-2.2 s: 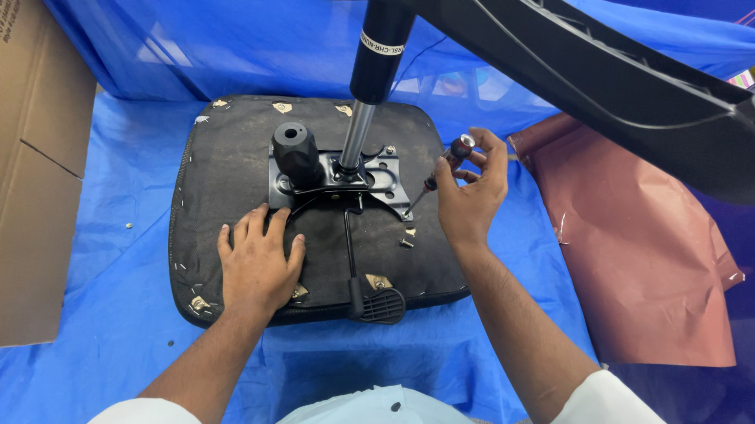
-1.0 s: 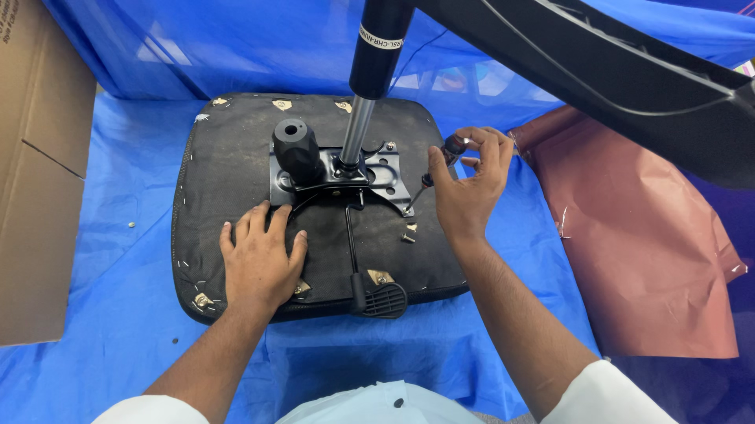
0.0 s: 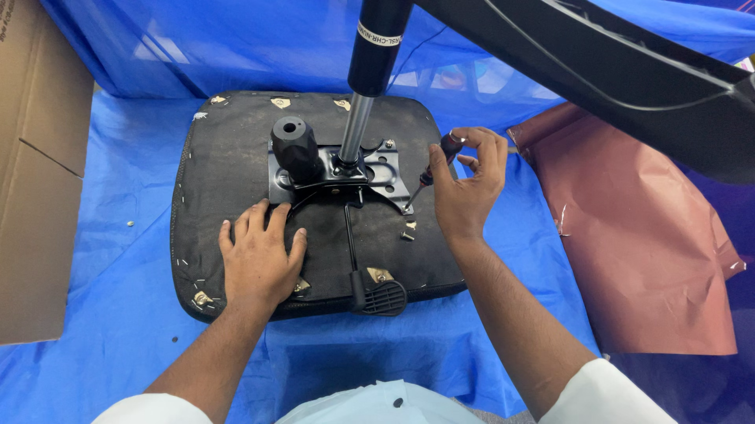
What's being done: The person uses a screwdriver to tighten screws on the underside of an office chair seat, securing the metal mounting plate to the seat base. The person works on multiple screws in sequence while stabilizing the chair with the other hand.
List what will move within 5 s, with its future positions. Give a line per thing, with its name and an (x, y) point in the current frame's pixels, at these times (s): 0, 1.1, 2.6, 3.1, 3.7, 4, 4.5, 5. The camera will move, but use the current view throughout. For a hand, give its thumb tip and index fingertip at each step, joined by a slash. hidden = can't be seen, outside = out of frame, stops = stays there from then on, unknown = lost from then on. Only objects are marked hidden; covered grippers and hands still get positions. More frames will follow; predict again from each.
right hand: (437, 148)/(454, 135) (442, 147)/(458, 137) (440, 148)/(458, 128) (446, 146)/(464, 126) (447, 140)/(464, 115) (442, 145)/(463, 127) (441, 146)/(462, 130) (446, 145)/(469, 123)

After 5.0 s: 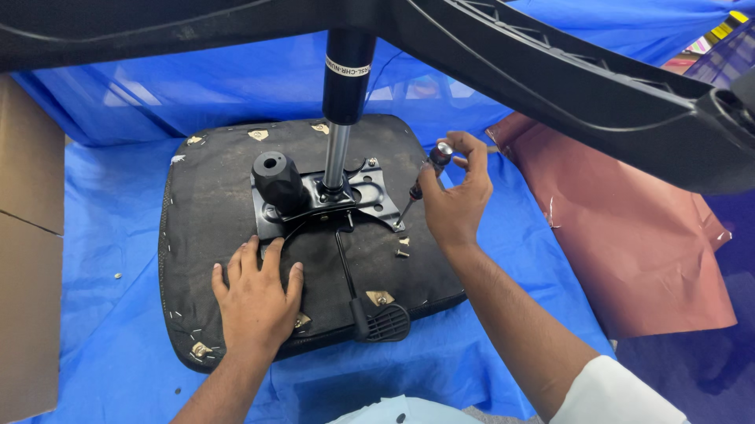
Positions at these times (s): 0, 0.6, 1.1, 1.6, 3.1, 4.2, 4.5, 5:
right hand: (430, 164)/(449, 140) (430, 166)/(447, 139) (429, 165)/(445, 138) (433, 165)/(444, 148) (425, 168)/(440, 141) (425, 169)/(436, 149) (424, 171)/(444, 150) (421, 168)/(437, 150)

